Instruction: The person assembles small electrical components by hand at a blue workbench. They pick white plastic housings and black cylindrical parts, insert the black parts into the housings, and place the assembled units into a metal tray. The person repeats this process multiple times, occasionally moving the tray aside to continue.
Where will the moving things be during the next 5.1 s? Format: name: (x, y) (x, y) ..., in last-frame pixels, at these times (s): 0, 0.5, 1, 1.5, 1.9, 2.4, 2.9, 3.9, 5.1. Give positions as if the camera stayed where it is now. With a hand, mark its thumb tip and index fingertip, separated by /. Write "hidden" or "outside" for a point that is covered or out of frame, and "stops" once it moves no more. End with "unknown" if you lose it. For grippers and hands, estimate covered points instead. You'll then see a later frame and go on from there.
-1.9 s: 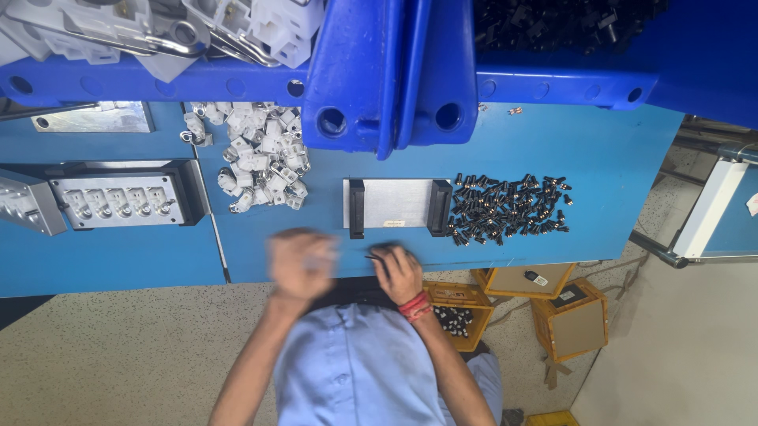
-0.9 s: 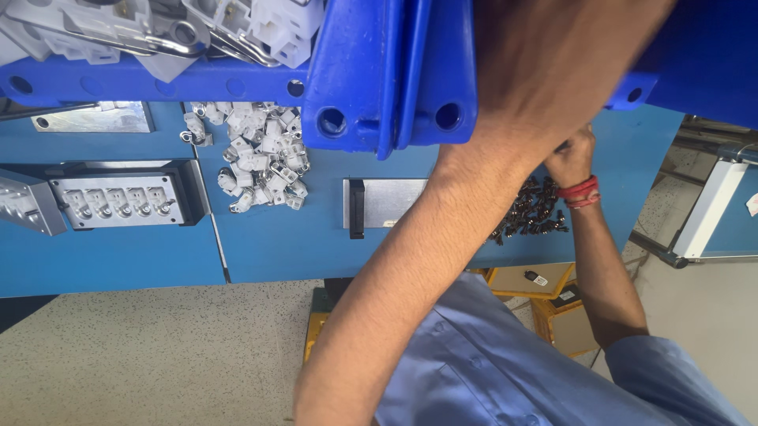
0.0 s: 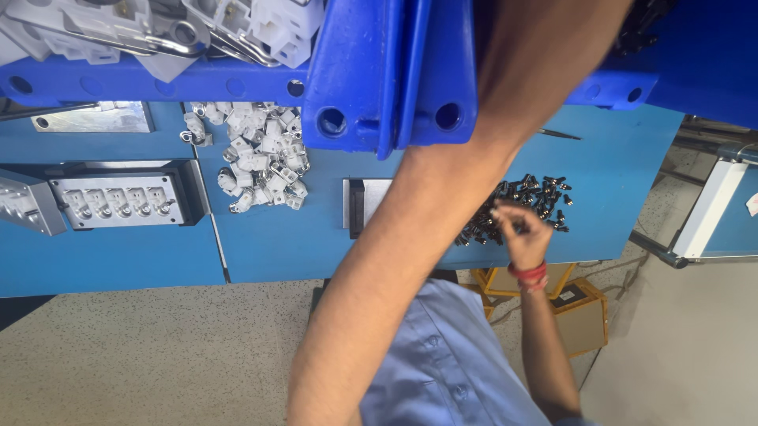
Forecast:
small black cylindrical part: hidden hidden (407, 292) (415, 304) (424, 261) (420, 241) stops
small black cylindrical part: hidden hidden hidden hidden hidden hidden (403, 275) (412, 279) (429, 244)
tiny metal contact clip: (505, 114) (505, 114) (505, 114) (505, 114) (505, 114) (506, 114) (416, 275) hidden hidden
left hand: (622, 71)/(622, 52) (403, 272)/(417, 269) (402, 294)/(413, 285) (415, 308)/(415, 301) (399, 266)/(406, 273) (389, 257)/(401, 248) (397, 272)/(403, 262) (410, 285)/(407, 274) (374, 277)/(371, 276)
right hand: (497, 213)/(500, 206) (432, 287)/(437, 281) (412, 305)/(420, 292) (419, 314)/(421, 299) (425, 276)/(428, 258) (502, 122)/(517, 114) (423, 278)/(421, 271) (422, 291)/(416, 273) (388, 284)/(379, 275)

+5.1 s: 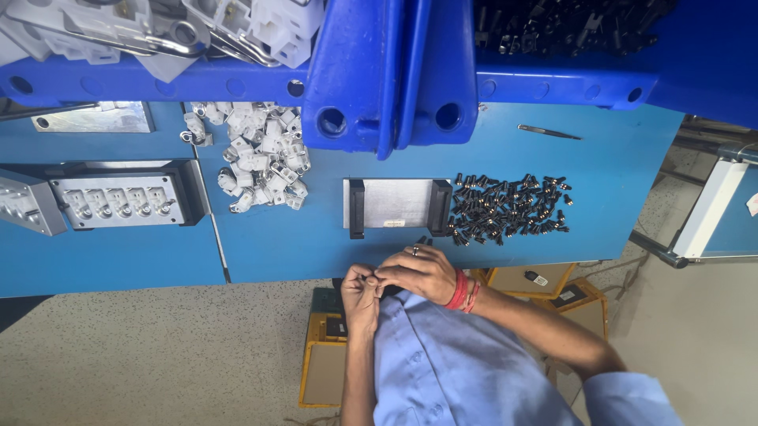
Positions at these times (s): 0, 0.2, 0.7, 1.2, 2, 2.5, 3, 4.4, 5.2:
small black cylindrical part: (371, 279) (371, 282) (387, 288) (394, 296) (398, 232) stops
small black cylindrical part: hidden hidden hidden hidden (386, 272) (405, 285) (406, 245) stops
small black cylindrical part: hidden hidden hidden hidden hidden hidden hidden (363, 292) (396, 250)
left hand: (374, 276)/(372, 276) (382, 281)/(373, 280) (398, 289)/(387, 289) (411, 301)/(402, 288) (385, 271)/(386, 263) (403, 286)/(408, 281) (389, 274)/(386, 263) (370, 294)/(372, 267) (351, 306)/(348, 291)
right hand: (389, 283)/(380, 274) (394, 289)/(382, 278) (407, 297)/(395, 288) (413, 310)/(400, 292) (420, 93)/(421, 88) (408, 287)/(409, 285) (410, 271)/(403, 253) (368, 300)/(369, 281) (417, 125)/(410, 112)

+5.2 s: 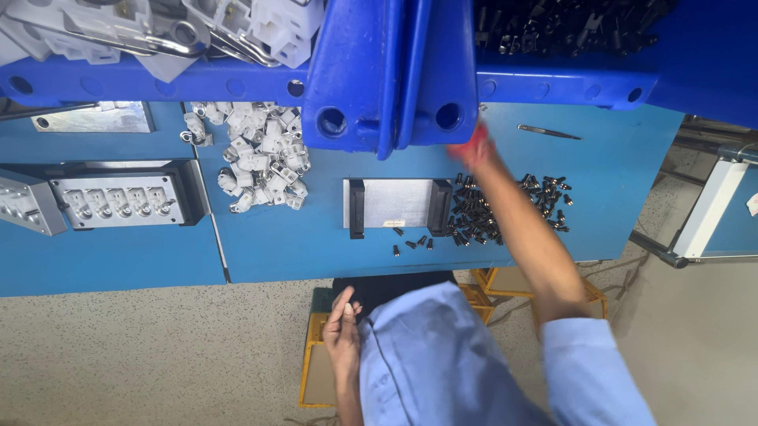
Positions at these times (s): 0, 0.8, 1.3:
left hand: (351, 306)/(348, 291) (388, 308)/(394, 302) (404, 305)/(397, 288)
right hand: (416, 125)/(409, 112) (399, 328)/(384, 313) (407, 282)/(400, 250)

